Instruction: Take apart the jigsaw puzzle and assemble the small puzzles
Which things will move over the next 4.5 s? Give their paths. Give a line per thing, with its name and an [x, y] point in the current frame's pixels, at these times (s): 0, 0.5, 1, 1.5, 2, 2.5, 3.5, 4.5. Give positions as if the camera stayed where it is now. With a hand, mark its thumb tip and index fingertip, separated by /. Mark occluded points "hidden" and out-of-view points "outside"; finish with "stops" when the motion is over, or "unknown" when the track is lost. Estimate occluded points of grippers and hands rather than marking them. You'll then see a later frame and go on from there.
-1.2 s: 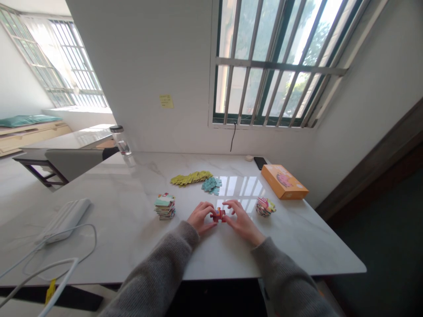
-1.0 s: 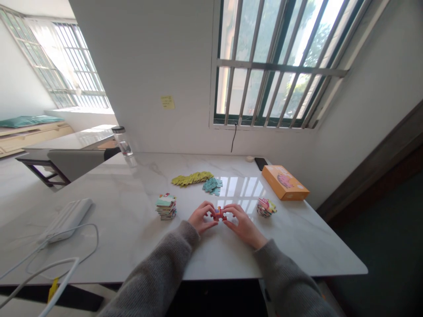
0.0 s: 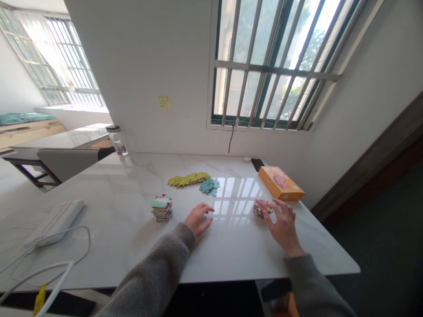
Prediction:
pile of teal-backed puzzle pieces: [210, 187] [210, 187] [204, 188] [205, 209] [208, 212] [210, 216] [211, 215] [214, 203]
left hand: [209, 219]/[213, 212] [201, 210]/[204, 201] [200, 208]/[203, 201] [208, 217]/[206, 201] [205, 221]/[203, 203] [213, 228]/[211, 203] [211, 224]/[209, 199] [206, 212]/[206, 201]
right hand: [265, 211]/[264, 205] [211, 199]/[209, 190] [204, 188]/[206, 182] [211, 204]/[206, 202] [221, 213]/[212, 202] [221, 218]/[210, 203] [214, 219]/[207, 214] [219, 201]/[217, 193]

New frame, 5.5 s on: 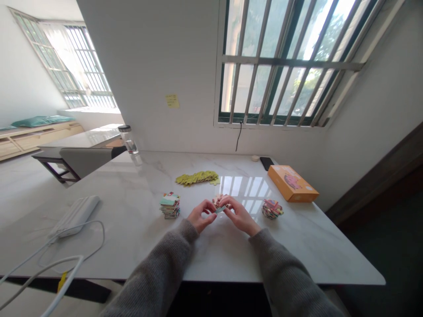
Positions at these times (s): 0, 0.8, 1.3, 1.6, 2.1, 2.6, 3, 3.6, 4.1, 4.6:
cream and yellow puzzle piece: [220, 210] [220, 219] [174, 198] [170, 199] stops
pale pink puzzle piece: hidden hidden hidden hidden hidden [223, 202] [218, 209] [219, 212] stops
left hand: [216, 215]/[215, 212] [212, 225]/[217, 220] [166, 206]/[169, 197] [159, 205]/[164, 197] [179, 208]/[184, 206] [210, 215]/[216, 207] [210, 218]/[215, 206] [216, 222]/[218, 212] [214, 223]/[218, 217] [214, 219]/[216, 208]
right hand: [224, 207]/[221, 207] [232, 198]/[229, 193] [230, 200]/[227, 196] [230, 201]/[225, 198] [226, 204]/[227, 200] [226, 206]/[227, 198] [224, 216]/[219, 202] [223, 205]/[222, 194] [221, 210]/[218, 197] [225, 218]/[220, 210]

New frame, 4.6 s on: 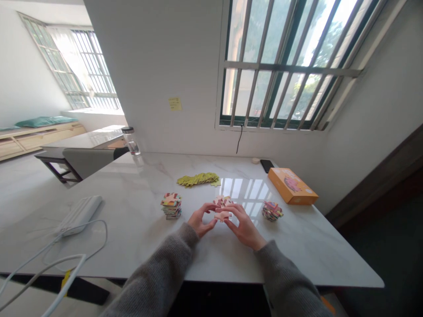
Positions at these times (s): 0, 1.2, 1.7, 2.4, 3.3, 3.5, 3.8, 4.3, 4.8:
pale pink puzzle piece: [222, 216] [272, 208] stops
yellow and red puzzle piece: hidden hidden hidden [217, 206] [221, 214] [219, 217] [214, 219] [169, 198] [171, 199]
left hand: [215, 220]/[217, 209] [213, 216]/[217, 212] [213, 216]/[217, 211] [217, 216]/[215, 207] [217, 223]/[219, 215] [214, 223]/[220, 214] [206, 226]/[213, 218] [161, 202]/[166, 198] [172, 203]/[176, 200]
right hand: [226, 219]/[222, 211] [235, 212]/[224, 198] [235, 209]/[228, 193] [221, 215]/[220, 197] [224, 209]/[225, 194] [222, 211]/[222, 196] [228, 203]/[228, 193] [226, 207]/[221, 201] [228, 206]/[224, 201]

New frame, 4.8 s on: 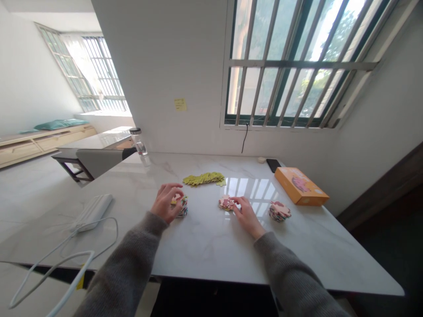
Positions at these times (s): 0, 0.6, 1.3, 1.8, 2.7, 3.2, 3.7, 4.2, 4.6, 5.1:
red and pink puzzle piece: hidden [224, 203] [221, 202] [226, 231] stops
brown and cream puzzle piece: hidden hidden hidden hidden [222, 212] [222, 211] [225, 222] [192, 203] [178, 197] [178, 198]
left hand: [179, 202]/[183, 199] [223, 208]/[222, 202] [220, 206]/[219, 201] [217, 235]/[222, 232] [215, 221]/[222, 210] [218, 217]/[218, 210] [219, 227]/[226, 219] [185, 213]/[189, 207] [170, 204]/[173, 199] [179, 204]/[183, 199]
right hand: [234, 205]/[230, 201] [234, 208]/[228, 202] [235, 209]/[229, 207] [232, 206]/[229, 203] [227, 219]/[222, 208] [230, 211]/[228, 198] [228, 211]/[226, 198] [231, 209]/[227, 199] [232, 209]/[227, 200] [235, 207]/[230, 198]

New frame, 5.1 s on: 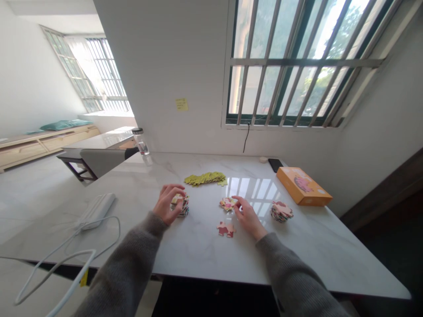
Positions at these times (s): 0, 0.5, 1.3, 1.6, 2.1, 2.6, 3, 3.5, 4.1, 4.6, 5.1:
magenta and yellow puzzle piece: hidden hidden [228, 204] [229, 205] [227, 229] stops
green puzzle piece: hidden hidden hidden hidden [229, 204] [229, 204] [227, 207] [230, 210] [226, 219] [180, 195] [179, 197]
left hand: [180, 203]/[184, 199] [225, 212]/[223, 205] [223, 209]/[224, 206] [219, 212]/[224, 200] [215, 210]/[221, 205] [215, 208]/[219, 205] [222, 215]/[226, 205] [227, 218]/[229, 211] [217, 225]/[224, 216] [172, 199]/[177, 193] [175, 203]/[181, 196]
right hand: [236, 206]/[231, 198] [238, 207]/[232, 200] [231, 208]/[230, 201] [233, 212]/[231, 200] [232, 237]/[230, 230] [232, 210]/[231, 204] [232, 215]/[230, 205] [235, 204]/[235, 193] [238, 203]/[235, 194] [235, 208]/[231, 198] [234, 216]/[228, 207]

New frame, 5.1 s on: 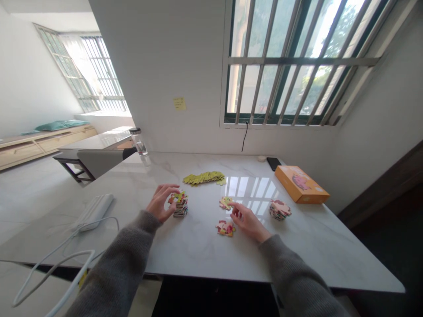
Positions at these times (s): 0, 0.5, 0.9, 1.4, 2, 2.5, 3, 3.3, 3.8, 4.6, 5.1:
pile of teal-backed puzzle pieces: [226, 203] [226, 203] [226, 203] [226, 203] [226, 203] [226, 203] [226, 203] [226, 203] [226, 203] [221, 211] [226, 204]
magenta and yellow puzzle piece: [225, 228] [226, 226] [225, 227] [225, 228] [223, 225] [251, 213] [282, 207] stops
left hand: [174, 203]/[179, 195] [217, 236]/[224, 216] [218, 233]/[222, 216] [222, 235]/[221, 223] [222, 221]/[218, 219] [220, 217]/[220, 215] [222, 220]/[220, 217] [222, 221]/[221, 217] [218, 216]/[218, 215] [216, 217]/[217, 211] [218, 223]/[220, 217]
right hand: [233, 215]/[227, 206] [232, 232]/[229, 211] [228, 234]/[226, 220] [229, 234]/[231, 227] [229, 231]/[224, 221] [255, 220]/[255, 209] [284, 210]/[285, 205] [283, 211]/[284, 204] [231, 213]/[229, 204] [225, 217]/[222, 201] [228, 208]/[226, 196]

